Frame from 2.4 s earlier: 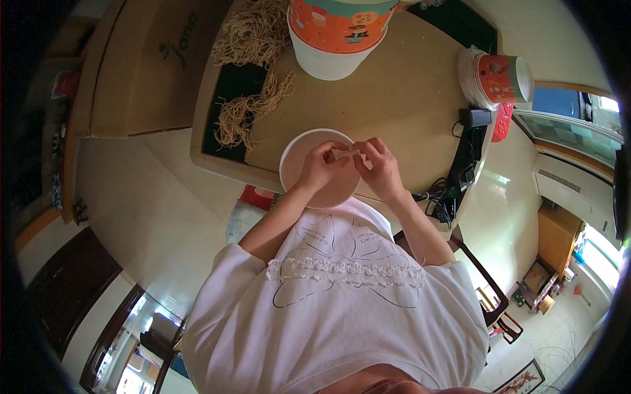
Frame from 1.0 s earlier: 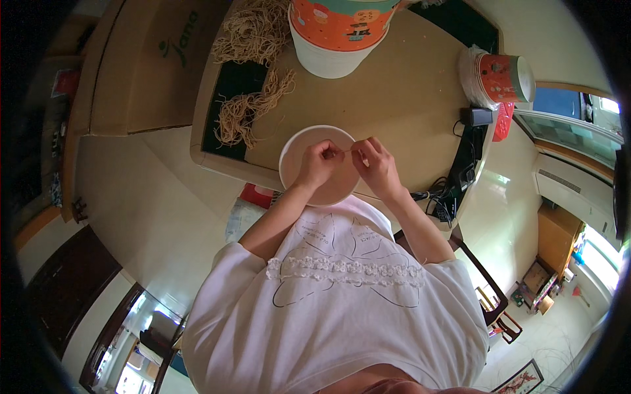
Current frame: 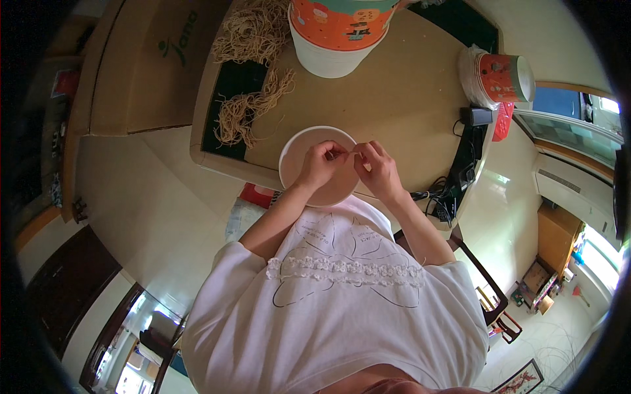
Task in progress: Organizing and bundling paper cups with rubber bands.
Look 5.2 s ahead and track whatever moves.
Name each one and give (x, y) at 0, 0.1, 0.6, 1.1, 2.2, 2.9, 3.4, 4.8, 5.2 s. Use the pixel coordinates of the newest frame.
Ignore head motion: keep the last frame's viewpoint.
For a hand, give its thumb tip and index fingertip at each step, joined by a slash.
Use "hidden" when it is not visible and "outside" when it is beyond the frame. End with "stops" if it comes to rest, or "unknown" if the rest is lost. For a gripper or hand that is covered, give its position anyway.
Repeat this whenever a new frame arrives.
orange paper bucket with white interior: (318, 165) (319, 165) (318, 165) (316, 164) (313, 165) (318, 158) (317, 164) (322, 158) (356, 140)
piece of tan twine: (351, 153) (351, 153) (348, 152) (348, 149) (346, 153) (354, 159) (353, 160) (356, 153) (369, 144)
left hand: (345, 155)/(345, 153) (344, 155)/(344, 153) (342, 157)/(339, 148) (343, 154)/(337, 160) (339, 161)/(332, 164) (354, 156)/(353, 151) (347, 154)/(346, 152) (348, 158)/(346, 158) (343, 159)/(342, 157)
right hand: (359, 160)/(357, 152) (359, 160)/(357, 151) (359, 158)/(362, 146) (356, 161)/(363, 153) (353, 164)/(358, 159) (358, 168)/(362, 163) (358, 167)/(362, 165) (362, 162)/(367, 159) (391, 137)/(397, 134)

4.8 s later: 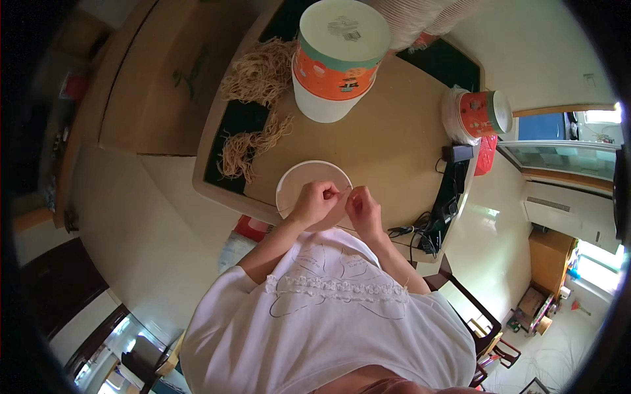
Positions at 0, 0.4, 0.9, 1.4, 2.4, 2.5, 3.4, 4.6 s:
orange paper bucket with white interior: (314, 195) (344, 179) (364, 157) (370, 157) (370, 157) (370, 157) (320, 173) (339, 176)
piece of tan twine: (345, 191) (356, 183) (355, 184) (357, 180) (358, 180) (359, 179) (338, 192) (329, 191)
left hand: (338, 195)/(336, 195) (333, 196)/(332, 195) (338, 232)/(336, 232) (353, 196)/(357, 195) (356, 196)/(361, 193) (356, 196)/(361, 194) (347, 190)/(347, 182) (350, 191)/(355, 177)
right hand: (350, 199)/(354, 196) (377, 177)/(382, 174) (386, 137)/(387, 133) (350, 231)/(343, 222) (349, 209)/(346, 208) (349, 213)/(345, 212) (359, 223)/(359, 218) (360, 188)/(364, 180)

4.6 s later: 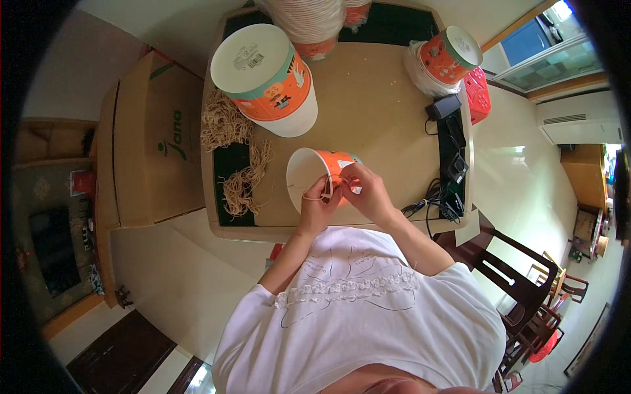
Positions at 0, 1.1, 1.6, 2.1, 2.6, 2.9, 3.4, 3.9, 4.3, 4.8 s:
orange paper bucket with white interior: (321, 180) (318, 183) (319, 187) (325, 193) (321, 204) (314, 188) (311, 186) stops
piece of tan twine: (317, 198) (318, 200) (332, 194) (319, 206) (309, 215) (322, 186) (304, 194) (317, 192) (327, 176) (306, 192)
left hand: (339, 190)/(338, 176) (337, 192)/(342, 183) (335, 186)/(338, 188) (355, 189)/(348, 174) (343, 198)/(340, 187) (323, 194)/(323, 191) (335, 169)/(331, 165) (341, 173)/(337, 170) (338, 179)/(337, 178) (340, 175)/(336, 172)
right hand: (344, 184)/(344, 176) (346, 189)/(344, 176) (348, 189)/(348, 179) (354, 200)/(356, 170) (349, 208)/(348, 175) (356, 193)/(353, 174) (345, 178)/(343, 171) (349, 181)/(349, 175) (348, 183)/(347, 177) (351, 184)/(351, 180)

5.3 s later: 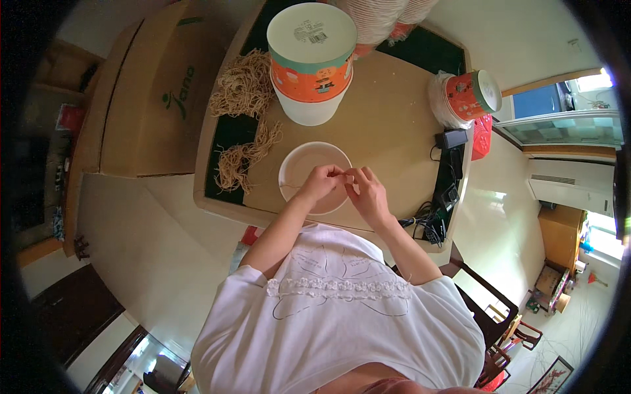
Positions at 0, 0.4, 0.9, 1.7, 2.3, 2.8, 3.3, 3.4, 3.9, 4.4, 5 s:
piece of tan twine: (302, 187) (301, 188) (300, 190) (300, 195) (300, 194) (352, 178) (350, 172) (351, 172) (356, 176) (356, 174) (307, 193)
right hand: (351, 184)/(349, 177) (351, 184)/(354, 179) (354, 189)/(357, 186) (355, 183)/(355, 179) (361, 188)/(363, 185) (360, 180)/(359, 177) (355, 177)/(355, 173) (356, 176)/(356, 172) (362, 182)/(360, 179) (362, 184)/(360, 180) (361, 167)/(361, 164)

